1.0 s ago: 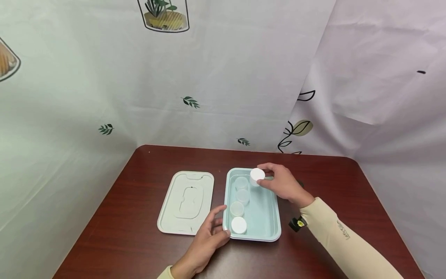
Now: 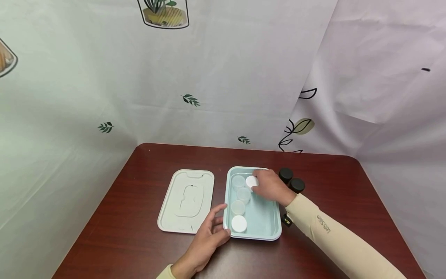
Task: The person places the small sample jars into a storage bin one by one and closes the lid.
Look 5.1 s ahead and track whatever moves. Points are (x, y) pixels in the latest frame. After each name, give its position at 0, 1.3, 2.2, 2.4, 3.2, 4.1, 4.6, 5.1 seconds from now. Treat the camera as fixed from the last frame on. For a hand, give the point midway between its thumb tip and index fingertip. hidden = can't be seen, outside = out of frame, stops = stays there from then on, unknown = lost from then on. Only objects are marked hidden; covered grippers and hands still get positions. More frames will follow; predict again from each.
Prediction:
small black jar: (296, 186) (296, 186) (296, 186) (296, 186) (296, 187) (294, 182) (277, 183) (264, 188)
right hand: (250, 185) (258, 169) (298, 165) (302, 171) (296, 185) (296, 178) (278, 181) (263, 187)

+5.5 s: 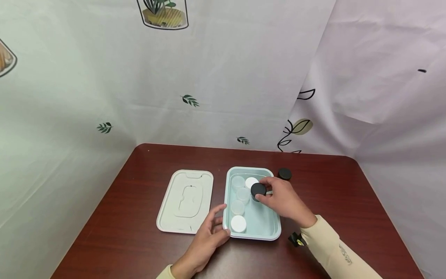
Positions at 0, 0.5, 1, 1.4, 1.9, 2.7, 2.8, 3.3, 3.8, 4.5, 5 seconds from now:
small black jar: (258, 191) (255, 194) (252, 197) (251, 198) (253, 197) stops
small black jar: (284, 175) (284, 175) (284, 175) (284, 175) (284, 175) (284, 175) (284, 175) (284, 176) (283, 175) (283, 171) (272, 181)
right hand: (256, 192) (253, 195) (253, 201) (252, 202) (252, 195) (286, 167) (289, 167) (285, 175) (284, 175) (284, 171) (272, 181)

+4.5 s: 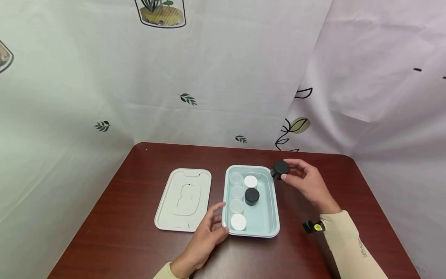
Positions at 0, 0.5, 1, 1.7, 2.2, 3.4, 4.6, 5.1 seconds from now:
small black jar: (280, 170) (268, 179) (257, 197) (252, 201) (252, 205) (252, 209) stops
left hand: (223, 217) (224, 217) (224, 217) (224, 217) (224, 218) (225, 218) (225, 218) (199, 207)
right hand: (281, 170) (270, 179) (256, 199) (252, 204) (251, 209) (254, 212) (247, 202) (227, 194)

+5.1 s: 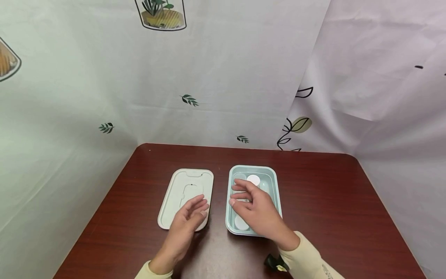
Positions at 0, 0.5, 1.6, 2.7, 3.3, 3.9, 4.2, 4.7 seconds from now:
white storage bin lid: (187, 198) (187, 198) (186, 198) (195, 182) (229, 175) (249, 159) (258, 161) (260, 175)
left hand: (201, 206) (160, 205) (154, 212) (161, 199) (194, 190) (214, 179) (216, 172) (219, 178)
right hand: (228, 193) (200, 206) (203, 211) (217, 194) (258, 166) (279, 161) (286, 168) (290, 179)

